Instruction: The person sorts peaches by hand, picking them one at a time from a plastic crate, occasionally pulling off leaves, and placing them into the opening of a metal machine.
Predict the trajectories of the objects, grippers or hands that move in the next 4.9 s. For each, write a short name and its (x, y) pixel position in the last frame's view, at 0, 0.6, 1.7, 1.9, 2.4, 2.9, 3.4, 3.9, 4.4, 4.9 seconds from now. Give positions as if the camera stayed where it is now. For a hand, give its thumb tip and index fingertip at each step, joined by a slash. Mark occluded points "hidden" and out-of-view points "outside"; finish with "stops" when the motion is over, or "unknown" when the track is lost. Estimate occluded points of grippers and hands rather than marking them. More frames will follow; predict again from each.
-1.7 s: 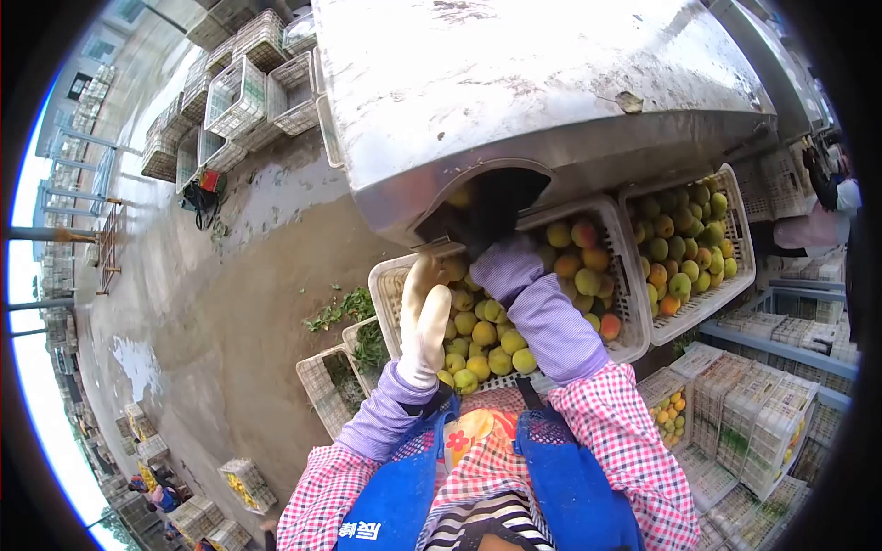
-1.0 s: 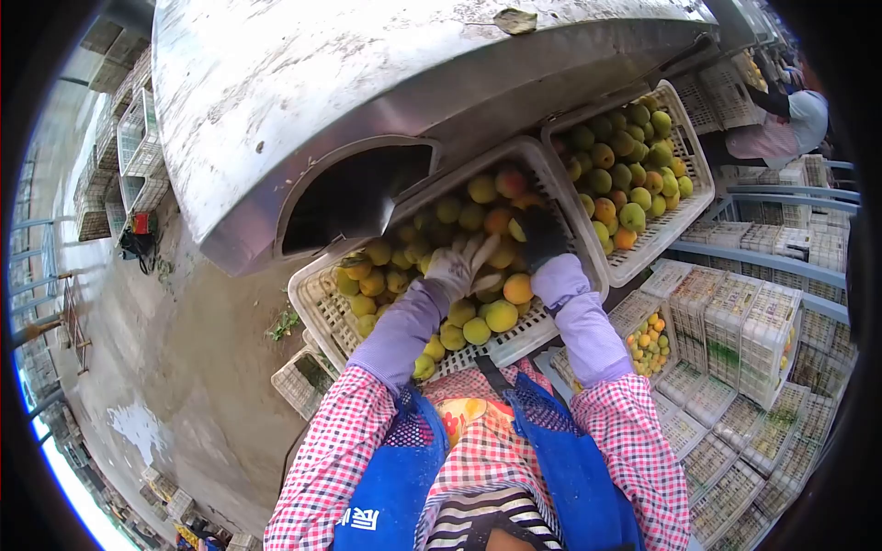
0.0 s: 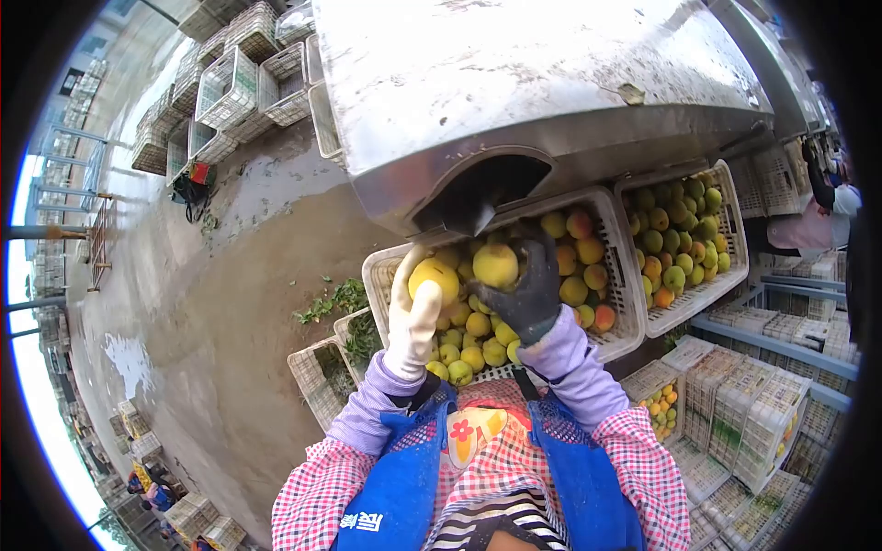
golden yellow peach: (433, 282) (446, 280) (399, 182) (399, 182) hidden hidden hidden hidden hidden hidden
orange peach: hidden hidden (560, 323) (557, 310) (494, 251) hidden hidden hidden hidden hidden
green peach: hidden hidden hidden (524, 306) (463, 295) (449, 278) (462, 211) hidden hidden hidden
left hand: (439, 290)/(423, 250) (461, 293)/(413, 245) (550, 314)/(552, 291) (529, 299)/(533, 286) (458, 271)/(472, 249) (419, 266)/(439, 247) (421, 260)/(442, 247) (419, 294)/(433, 282) (415, 299)/(427, 285) (423, 298)/(432, 282)
right hand: (470, 281)/(507, 239) (444, 309)/(465, 241) (560, 332)/(560, 309) (549, 329)/(555, 294) (465, 279)/(507, 214) (445, 232)/(463, 178) (439, 226)/(462, 188) (433, 249)/(430, 229) (411, 234)/(419, 232) (426, 250)/(422, 230)

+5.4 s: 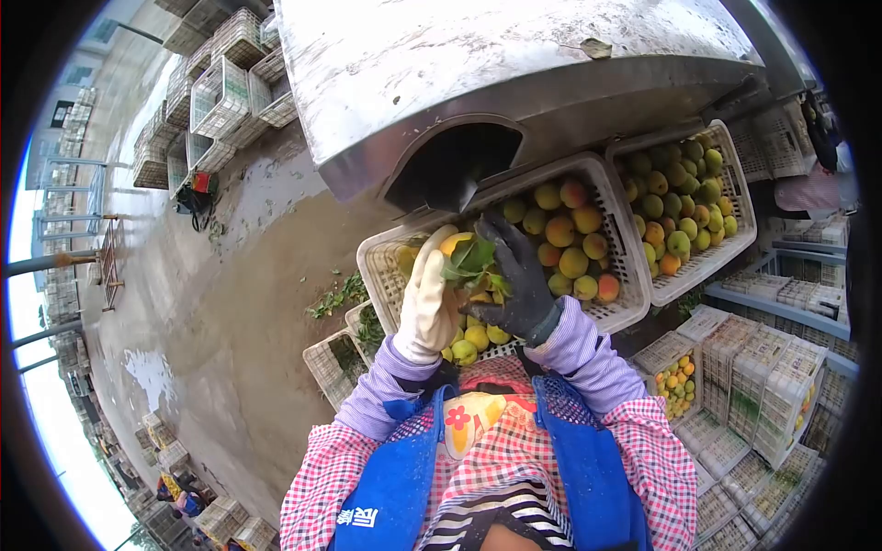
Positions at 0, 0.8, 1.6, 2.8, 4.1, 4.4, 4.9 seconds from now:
golden yellow peach: (458, 249) (431, 270) (442, 190) hidden hidden hidden hidden
sprig of green leaves: (475, 264) (292, 289) stops
green peach: hidden hidden hidden (466, 308) (446, 250) hidden hidden
left hand: (430, 259)/(452, 233) (398, 261)/(422, 249) (397, 243)/(423, 223) (483, 291)/(486, 267) (423, 246)/(440, 214) (403, 246)/(412, 224) (491, 256)/(489, 233)
right hand: (459, 310)/(477, 228) (433, 303)/(435, 245) (434, 210)/(454, 165) (489, 284)/(490, 241) (434, 278)/(455, 208) (420, 191)/(429, 156) (501, 256)/(498, 241)

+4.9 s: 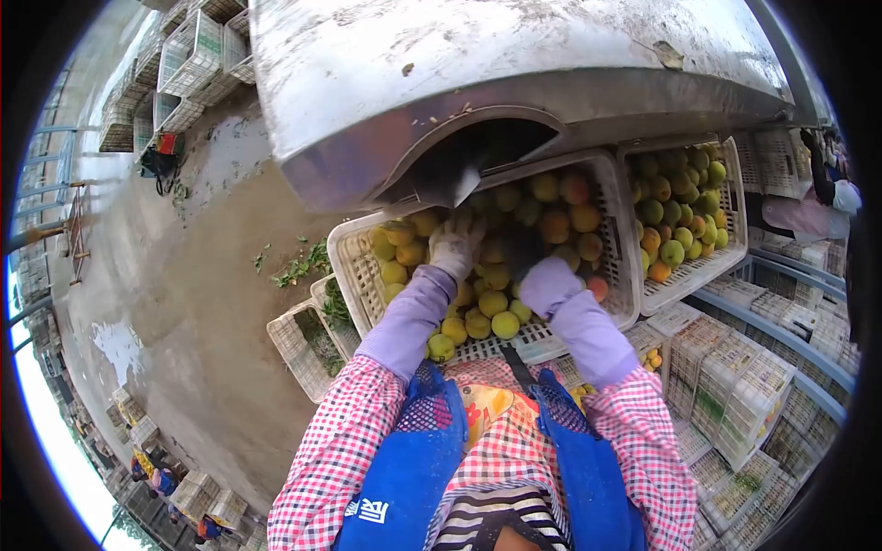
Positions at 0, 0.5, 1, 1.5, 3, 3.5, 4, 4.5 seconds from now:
yellow-green peach: hidden (516, 248) (455, 274) (443, 180) hidden hidden hidden hidden
green peach: hidden hidden (415, 262) (395, 259) hidden hidden hidden hidden
yellow-green peach: hidden hidden (426, 306) (411, 308) (417, 263) (444, 258) hidden hidden
left hand: (479, 247)/(477, 221) (506, 278)/(488, 266) (421, 268)/(415, 237) (397, 270)/(383, 230) (382, 244)/(412, 231) (389, 246)/(422, 225) (442, 254)/(436, 230) (452, 256)/(452, 233)
right hand: (489, 249)/(487, 231) (510, 263)/(511, 228) (456, 306)/(462, 240) (424, 200)/(465, 144) (420, 216)/(433, 171) (429, 286)/(447, 218) (482, 205)/(474, 182) (473, 265)/(474, 262)

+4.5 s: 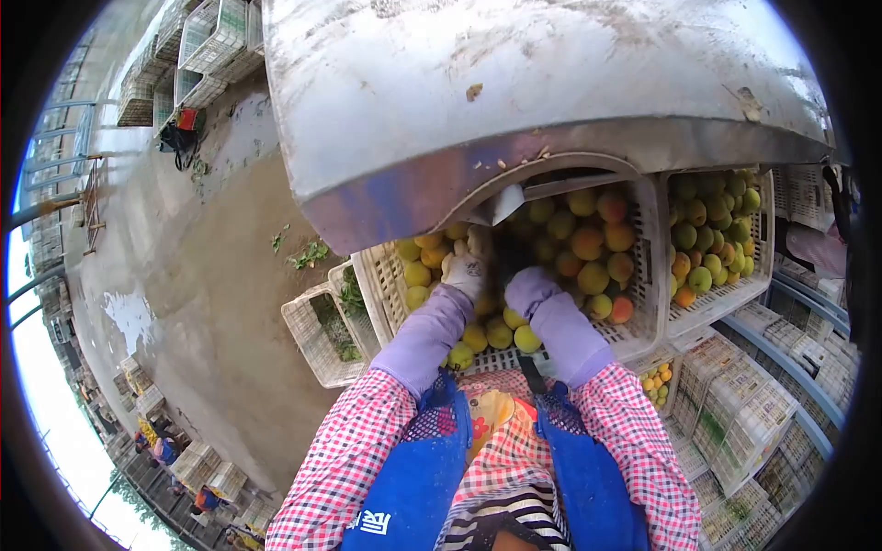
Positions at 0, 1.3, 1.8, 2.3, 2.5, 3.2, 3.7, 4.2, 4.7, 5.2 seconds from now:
pale yellow-green peach: hidden (517, 320) (485, 206) hidden hidden hidden hidden hidden hidden hidden
blemished green peach: hidden hidden (437, 306) (456, 305) (488, 306) hidden hidden hidden hidden hidden
yellow-green peach with leaf: hidden (463, 368) (436, 364) (447, 373) (472, 408) (438, 333) (484, 322) hidden hidden hidden
left hand: (478, 262)/(481, 238) (483, 321)/(491, 294) (408, 284)/(436, 257) (420, 302)/(454, 265) (457, 336)/(483, 284) (400, 295)/(423, 250) (443, 299)/(478, 276) (457, 280)/(452, 251) (476, 317)/(481, 293) (455, 295)/(498, 292)
right hand: (499, 273)/(500, 269) (513, 347)/(521, 279) (462, 224)/(503, 163) (460, 346)/(480, 262) (462, 347)/(504, 253) (454, 332)/(461, 249) (469, 364)/(497, 288) (468, 201)/(490, 162) (509, 315)/(512, 288) (466, 369)/(502, 284)

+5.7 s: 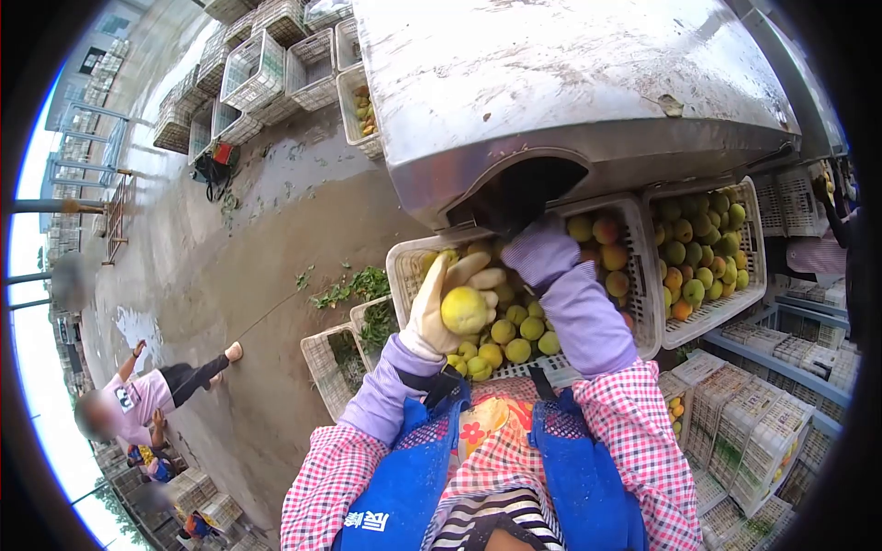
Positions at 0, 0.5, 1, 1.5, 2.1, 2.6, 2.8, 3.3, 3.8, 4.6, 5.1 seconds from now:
yellow-green peach: (464, 310) (491, 296) (480, 257) hidden hidden hidden hidden hidden hidden hidden hidden
light green peach: hidden hidden hidden hidden (543, 317) (530, 291) (528, 267) hidden hidden hidden hidden
green peach: hidden hidden hidden hidden hidden (495, 284) (482, 280) (465, 269) (499, 258) hidden hidden
yellow-green peach: hidden hidden hidden hidden hidden (487, 332) (485, 336) (466, 320) (467, 310) (491, 298) hidden
left hand: (439, 258)/(485, 257) (467, 270)/(487, 247) (450, 264)/(467, 237) (501, 311)/(494, 283) (537, 357)/(520, 332) (494, 289)/(505, 287) (484, 285)/(495, 274) (483, 287)/(449, 244) (483, 297)/(453, 252) (481, 286)/(485, 255) (465, 269)/(460, 254)
right hand: (477, 225)/(489, 182) (475, 322)/(500, 261) (465, 284)/(500, 219) (508, 229)/(508, 207) (540, 335)/(537, 304) (525, 318)/(533, 257) (501, 289)/(537, 232) (481, 239)/(488, 189) (478, 281)/(507, 223) (485, 318)/(504, 260) (480, 201)/(497, 173)

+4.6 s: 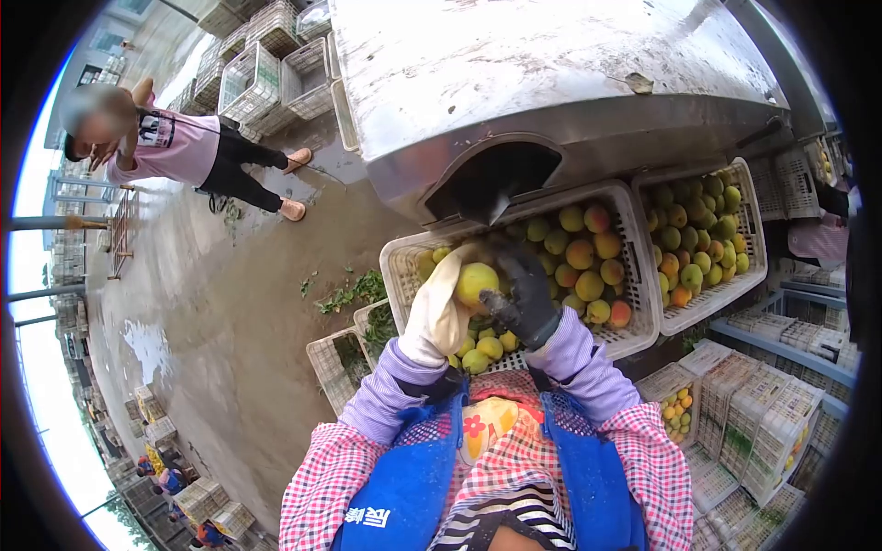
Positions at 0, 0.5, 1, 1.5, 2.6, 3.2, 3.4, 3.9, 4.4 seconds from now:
yellow peach: hidden hidden hidden (509, 284) (490, 261) hidden hidden hidden hidden
yellow peach with red blush: hidden hidden hidden (471, 287) (426, 303) (447, 264) (460, 267) hidden hidden
left hand: (464, 273)/(470, 244) (456, 262)/(451, 248) (466, 294)/(471, 267) (478, 283)/(475, 265) (394, 294)/(446, 269) (433, 272)/(436, 229) (457, 283)/(450, 223) (462, 265)/(450, 248) (498, 255)/(492, 248)
right hand: (472, 305)/(488, 248) (464, 193)/(479, 166) (492, 280)/(489, 261) (503, 302)/(508, 256) (477, 294)/(500, 228) (458, 208)/(476, 162) (465, 290)/(473, 225) (493, 215)/(505, 190) (535, 286)/(540, 276)

